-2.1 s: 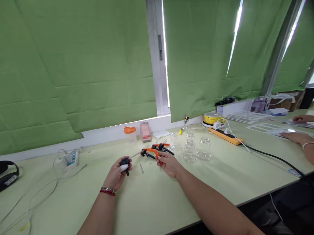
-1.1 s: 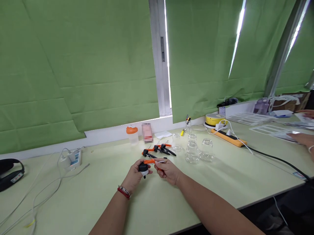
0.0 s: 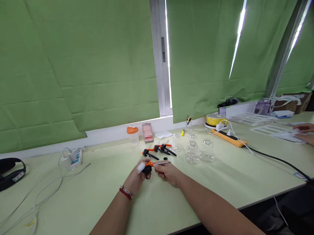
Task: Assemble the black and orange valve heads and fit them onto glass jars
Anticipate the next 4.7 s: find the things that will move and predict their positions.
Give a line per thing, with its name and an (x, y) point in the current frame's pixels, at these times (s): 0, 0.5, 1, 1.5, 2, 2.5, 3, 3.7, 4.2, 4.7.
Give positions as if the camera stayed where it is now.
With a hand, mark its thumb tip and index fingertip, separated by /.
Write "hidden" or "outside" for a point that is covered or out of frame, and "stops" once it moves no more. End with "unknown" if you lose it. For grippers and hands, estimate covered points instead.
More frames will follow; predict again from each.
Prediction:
black valve body with metal rod: (147, 170) (132, 164) (133, 164) (142, 167) (147, 173) (155, 173) (155, 173) (155, 175) (153, 173) (148, 178)
orange valve lever: (150, 164) (139, 158) (140, 159) (149, 163) (152, 165) (155, 168) (155, 169) (153, 170) hidden hidden
small metal spring: (144, 168) (144, 168) (143, 174) (144, 181) (149, 171) (153, 161) (153, 162) hidden hidden hidden
left hand: (147, 165)/(151, 160) (132, 157)/(135, 157) (133, 158)/(135, 158) (141, 159)/(144, 160) (149, 163)/(152, 163) (153, 163)/(159, 166) (153, 164)/(159, 169) (152, 163)/(157, 169) (151, 163)/(154, 165) (151, 166)/(155, 173)
right hand: (154, 165)/(152, 167) (149, 177)/(148, 169) (153, 187)/(145, 188) (145, 197)/(145, 199) (150, 172)/(145, 172) (153, 157)/(153, 156) (154, 159)/(152, 158) (152, 165)/(150, 166) (151, 173)/(148, 170) (151, 179)/(145, 179)

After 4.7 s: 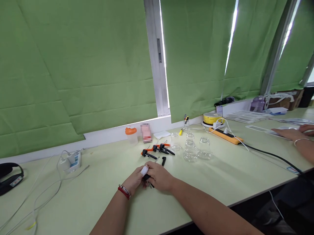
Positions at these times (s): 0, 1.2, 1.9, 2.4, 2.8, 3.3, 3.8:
black valve body with metal rod: (146, 177) (137, 165) (138, 164) (139, 165) (140, 165) (140, 164) (143, 159)
orange valve lever: hidden (140, 158) (141, 158) (143, 158) (143, 157) (144, 158) (142, 166)
black nozzle tube: (163, 161) (165, 158) (152, 169) stops
left hand: (149, 165)/(153, 172) (143, 161)/(142, 161) (144, 162)/(143, 162) (147, 171)/(143, 162) (147, 170)/(144, 162) (145, 168)/(139, 157) (154, 174)/(142, 153)
right hand: (149, 178)/(143, 178) (166, 160)/(165, 158) (153, 171)/(149, 170) (153, 171)/(149, 170) (154, 170)/(150, 170) (152, 172)/(145, 168) (150, 168)/(147, 167)

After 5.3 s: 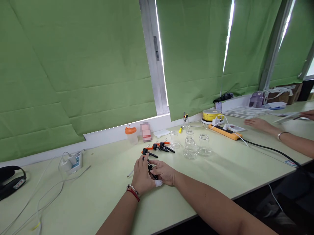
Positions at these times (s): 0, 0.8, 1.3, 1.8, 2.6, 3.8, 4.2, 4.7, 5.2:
black valve body with metal rod: (149, 166) (144, 162) (143, 165) (146, 175) (147, 177) stops
orange valve lever: hidden hidden (138, 174) (139, 184) stops
black nozzle tube: (154, 176) (149, 170) (145, 169) (141, 167) (144, 168) hidden hidden hidden hidden
left hand: (159, 180)/(149, 154) (153, 173)/(143, 152) (141, 162)/(141, 154) (141, 158)/(148, 163) (146, 160)/(153, 168) (150, 164)/(153, 168) stops
right hand: (150, 173)/(146, 163) (156, 158)/(156, 159) (154, 167)/(154, 169) (157, 169)/(156, 171) (147, 167)/(146, 165) (149, 173)/(149, 171) stops

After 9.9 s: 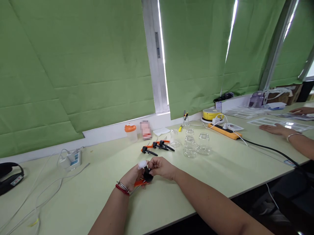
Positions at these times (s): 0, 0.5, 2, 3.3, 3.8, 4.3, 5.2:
black valve body with metal rod: (148, 176) (148, 176) (149, 175) (148, 175) (148, 175) (148, 174) (143, 157)
orange valve lever: (140, 183) (140, 183) (141, 181) (140, 182) (139, 182) (140, 182) (137, 162)
left hand: (148, 162)/(153, 167) (148, 162)/(152, 168) (149, 162)/(152, 165) (149, 165)/(151, 165) (148, 163)/(151, 166) (148, 162)/(151, 168) (143, 161)/(143, 157)
right hand: (149, 175)/(152, 169) (149, 175)/(149, 168) (150, 173)/(149, 169) (150, 173)/(148, 170) (150, 172)/(148, 169) (150, 171)/(148, 168) (148, 165)/(150, 161)

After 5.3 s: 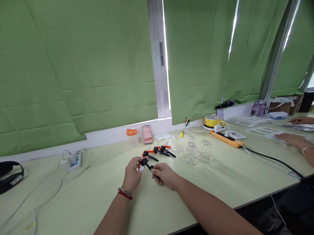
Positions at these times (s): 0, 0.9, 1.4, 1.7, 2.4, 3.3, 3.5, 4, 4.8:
black valve body with metal rod: (144, 162) (135, 159) (136, 159) (140, 157) (145, 156) (132, 170) (132, 169) stops
orange valve lever: (139, 165) (138, 156) (139, 155) (142, 153) hidden hidden hidden hidden hidden
black nozzle tube: (154, 170) (142, 161) (147, 161) (149, 159) (149, 157) (137, 171) (138, 171) stops
assembled black and orange valve head: (146, 153) (146, 153) (146, 153) (146, 153) (148, 155) (135, 167) (135, 166) stops
assembled black and orange valve head: (156, 149) (156, 149) (156, 149) (156, 149) (154, 151) (147, 167) stops
assembled black and orange valve head: (163, 148) (163, 148) (162, 148) (162, 148) (161, 149) (154, 161) stops
left hand: (144, 165)/(144, 161) (124, 160)/(126, 163) (134, 165)/(131, 159) (145, 159)/(141, 149) (150, 158)/(150, 153) (139, 173)/(140, 162) (139, 173)/(141, 161) (137, 173)/(141, 159) (137, 172)/(140, 158)
right hand: (149, 169)/(152, 171) (146, 161)/(143, 161) (156, 152)/(157, 145) (157, 152)/(158, 144) (155, 154)/(152, 147) (152, 171)/(145, 160) (152, 171)/(146, 160) (153, 171)/(146, 160) (167, 142)/(167, 139)

